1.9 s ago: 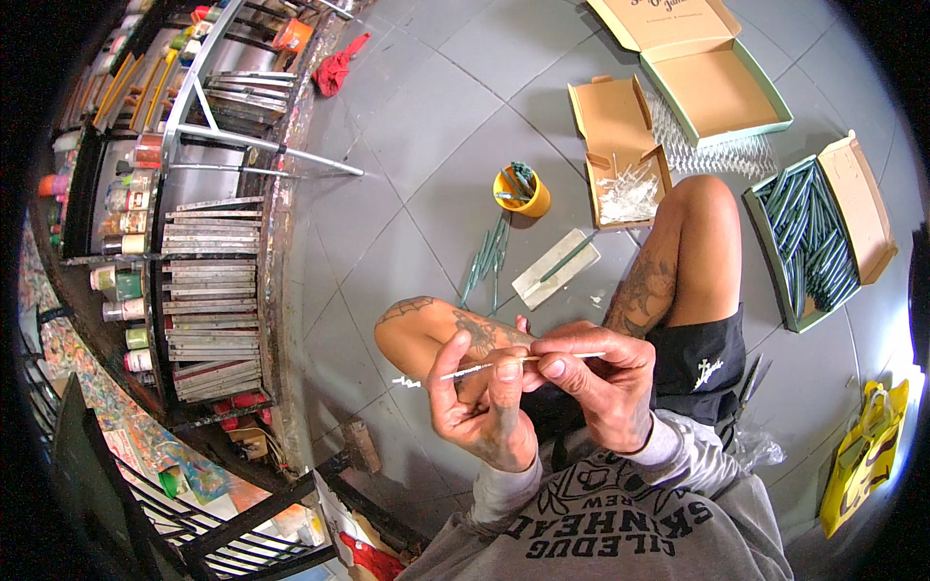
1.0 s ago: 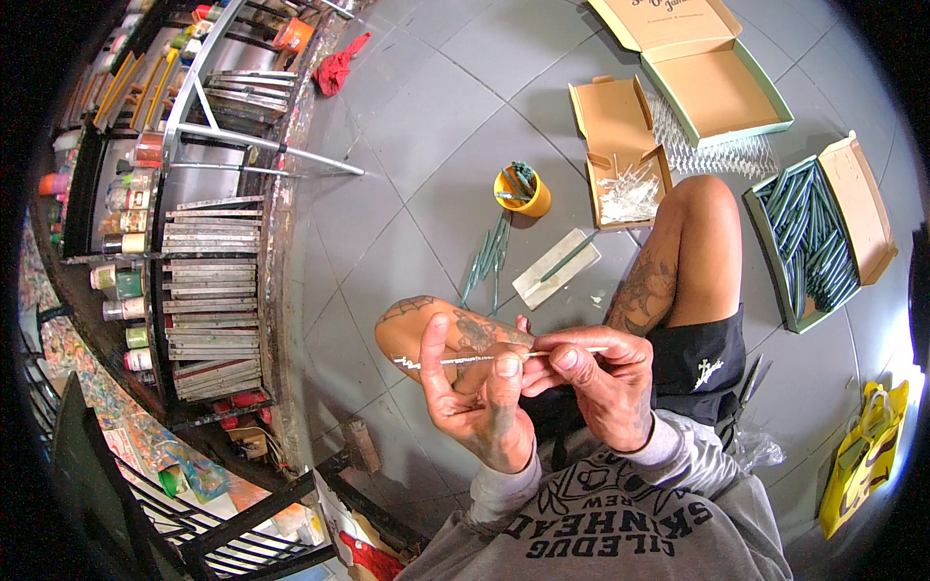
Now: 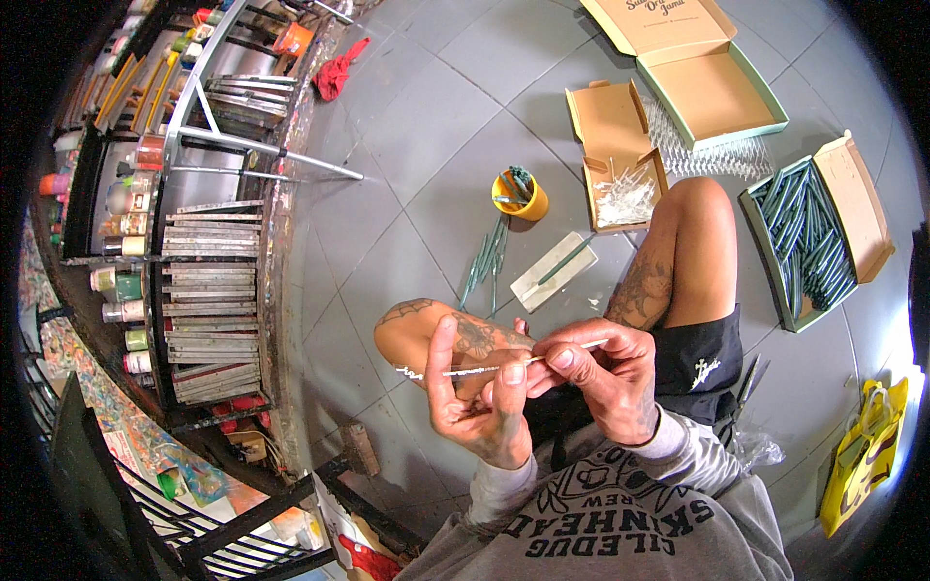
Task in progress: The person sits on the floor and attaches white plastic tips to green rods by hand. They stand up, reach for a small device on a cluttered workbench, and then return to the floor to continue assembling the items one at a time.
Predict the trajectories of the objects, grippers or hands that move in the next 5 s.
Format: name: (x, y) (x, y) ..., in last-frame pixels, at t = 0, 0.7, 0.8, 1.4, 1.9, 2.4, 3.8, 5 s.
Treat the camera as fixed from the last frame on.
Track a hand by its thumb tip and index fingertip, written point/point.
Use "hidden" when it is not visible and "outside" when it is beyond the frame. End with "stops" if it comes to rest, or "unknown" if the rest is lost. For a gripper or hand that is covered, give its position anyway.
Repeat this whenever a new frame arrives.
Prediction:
clear sticker strip with white lettering: (462, 372) (457, 376) (461, 380) (473, 385) (489, 344) (568, 314) (572, 316) (576, 308)
left hand: (512, 367)/(435, 320) (518, 359)/(406, 325) (526, 364)/(409, 328) (540, 371)/(405, 332) (557, 371)/(417, 282) (556, 359)/(546, 342) (548, 365)/(545, 353) (550, 368)/(541, 350)
right hand: (561, 357)/(546, 348) (608, 334)/(581, 327) (602, 338)/(580, 330) (568, 376)/(564, 352) (575, 368)/(570, 362) (583, 346)/(571, 351) (571, 376)/(579, 354) (575, 361)/(566, 346)

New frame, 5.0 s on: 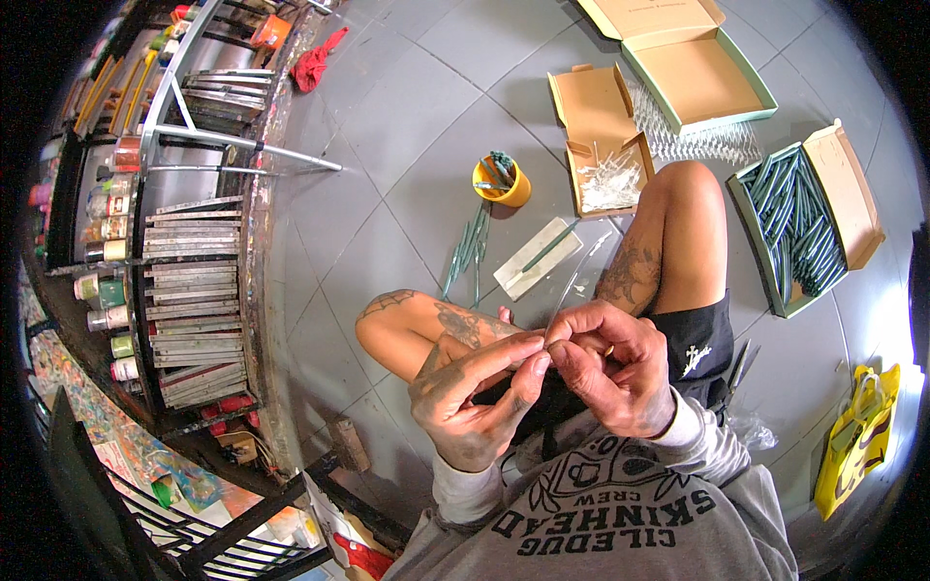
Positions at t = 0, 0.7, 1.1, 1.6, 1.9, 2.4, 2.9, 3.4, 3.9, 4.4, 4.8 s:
clear sticker strip with white lettering: (564, 298) (539, 316) (551, 338) (537, 391) (537, 395) (533, 396) (527, 396) (521, 394) (514, 391) (506, 390) (499, 391)
thin wooden toothpick: hidden hidden (595, 350) (595, 362) (596, 365) (592, 366) (586, 366) (582, 365) (580, 360) (585, 348) (583, 348)
left hand: (538, 361)/(529, 342) (531, 368)/(520, 353) (532, 389)/(534, 374) (514, 392)/(522, 388) (510, 402)/(519, 393) (504, 400)/(517, 393) (491, 396)/(507, 394) (488, 393)/(500, 392) (480, 394)/(494, 392) (463, 390)/(482, 392) (447, 395)/(467, 397)
right hand: (564, 353)/(554, 337) (555, 373)/(555, 353) (561, 382)/(559, 382) (561, 394)/(558, 394) (564, 404)/(559, 401) (562, 399)/(560, 398) (562, 400)/(557, 403) (561, 401)/(557, 403) (554, 395)/(555, 398) (557, 377)/(553, 383) (552, 380)/(547, 380)

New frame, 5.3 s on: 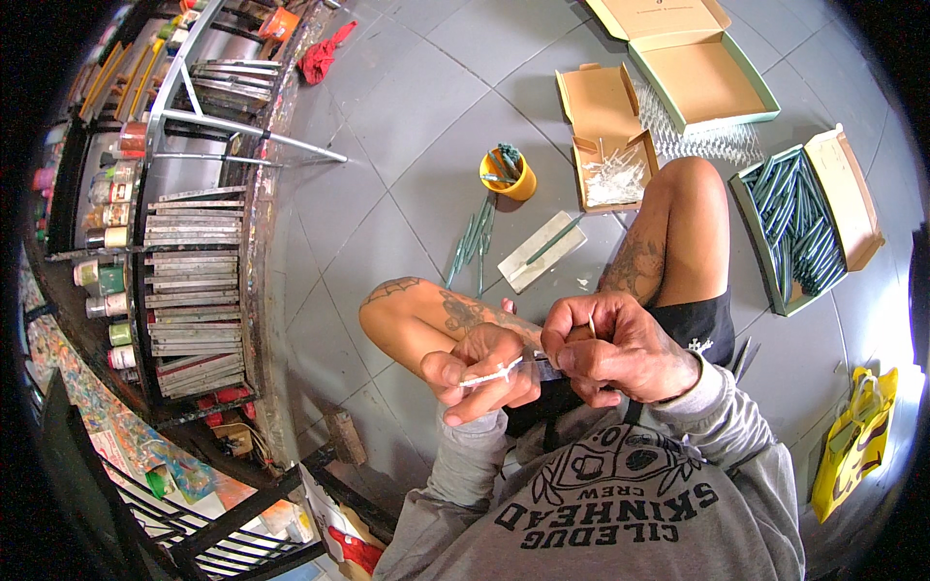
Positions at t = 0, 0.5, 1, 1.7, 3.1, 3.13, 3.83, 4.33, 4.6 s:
clear sticker strip with white lettering: (501, 373) (497, 374) (493, 375) (489, 377) (513, 378) (511, 378) (521, 390) (527, 394) (537, 387)
thin wooden toothpick: (591, 328) (592, 328) (591, 329) (590, 327) (598, 353) (598, 353) (596, 353) (607, 353) (616, 374)
left hand: (448, 383)/(463, 384) (438, 390)/(447, 385) (419, 387)/(433, 383) (407, 373)/(432, 391) (457, 394)/(517, 376) (454, 394)/(517, 375) (476, 399)/(529, 377) (486, 403)/(532, 379) (497, 390)/(516, 366)
right hand: (561, 359)/(554, 361) (563, 358)/(554, 360) (563, 358)/(556, 360) (561, 359)/(556, 363) (569, 375)/(558, 360) (569, 377)/(558, 362) (561, 378)/(565, 358) (572, 376)/(569, 360) (595, 390)/(586, 369)

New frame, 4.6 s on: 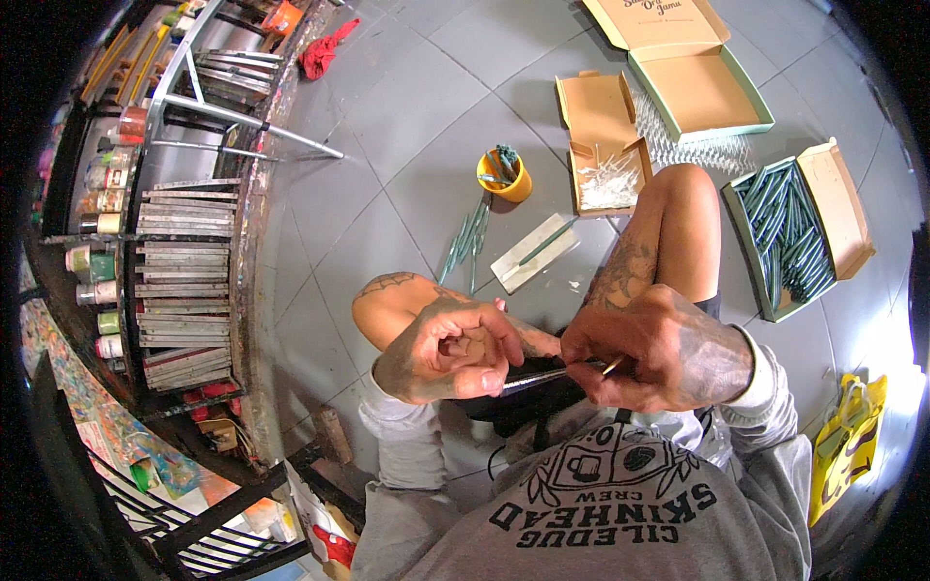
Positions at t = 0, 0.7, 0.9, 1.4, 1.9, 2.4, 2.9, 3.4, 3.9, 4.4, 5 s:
clear sticker strip with white lettering: (533, 379) (564, 286) (535, 293) (606, 336) (635, 388) (645, 391) (633, 391) (626, 394) (620, 396) stops
thin wooden toothpick: (612, 366) (653, 319) hidden hidden hidden hidden hidden hidden hidden hidden hidden
left hand: (493, 382)/(512, 359) (580, 314)/(567, 288) (555, 306)/(547, 302) (595, 331)/(600, 329) (630, 381)/(630, 379) (640, 398)/(636, 389) (632, 399)/(630, 398) (622, 403)/(621, 405) (619, 402)/(616, 400) (615, 402)/(611, 403) (611, 402)/(608, 402)
right hand: (591, 382)/(582, 361) (604, 308)/(602, 293) (705, 273)/(691, 267) (693, 410)/(709, 394) (686, 412)/(667, 407) (651, 404)/(642, 410) (645, 406)/(636, 417) (641, 405)/(637, 410) (633, 409)/(632, 417) (632, 413)/(631, 425) (626, 410)/(625, 411)

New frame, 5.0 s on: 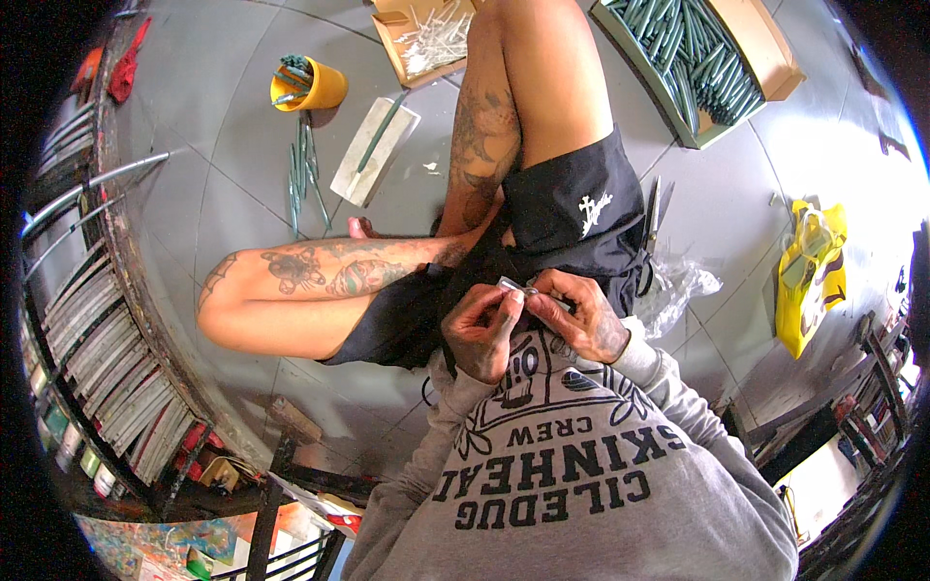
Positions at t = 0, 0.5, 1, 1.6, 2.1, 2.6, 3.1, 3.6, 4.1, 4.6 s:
clear sticker strip with white lettering: (516, 288) (462, 287) (464, 289) (469, 288) (469, 286) (470, 286) (470, 285) (467, 300) (474, 304) (483, 312)
left hand: (516, 295)/(512, 295) (450, 281)/(443, 279) (477, 305)/(454, 291) (472, 306)/(452, 293) (473, 306)/(454, 295) (474, 305)/(455, 295) (475, 306)/(456, 295) (458, 318)/(445, 293) (467, 314)/(456, 307) (473, 327)/(469, 319)
right hand: (536, 301)/(538, 300) (563, 297)/(566, 294) (512, 281)/(502, 250) (497, 289)/(493, 263) (498, 289)/(491, 264) (499, 283)/(495, 257) (498, 285)/(495, 264) (505, 301)/(500, 278) (512, 312)/(499, 299) (523, 333)/(500, 317)

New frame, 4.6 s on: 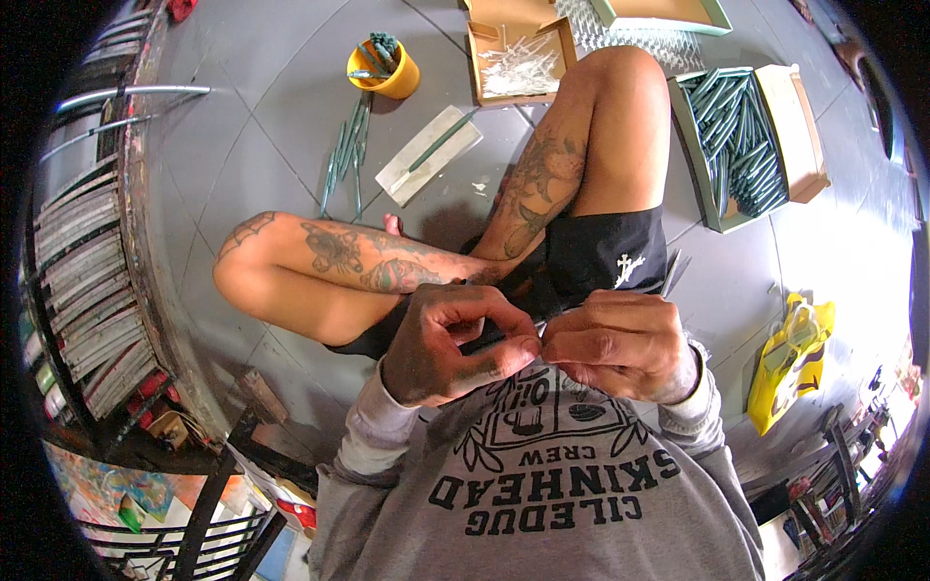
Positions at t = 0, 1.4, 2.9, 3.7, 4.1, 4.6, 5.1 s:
clear sticker strip with white lettering: (538, 341) (509, 360) (480, 358) (471, 352) (467, 351) (466, 351) (458, 350)
left hand: (526, 353)/(518, 345) (480, 339)/(487, 350) (428, 323)/(440, 346) (415, 316)/(431, 338) (407, 315)/(425, 336) (402, 310)/(420, 334) (400, 311)/(414, 330)
right hand: (569, 367)/(557, 349) (559, 371)/(546, 360) (546, 373)/(544, 371) (556, 380)/(552, 375) (560, 382)/(556, 376) (564, 384)/(559, 376) (568, 385)/(564, 378)

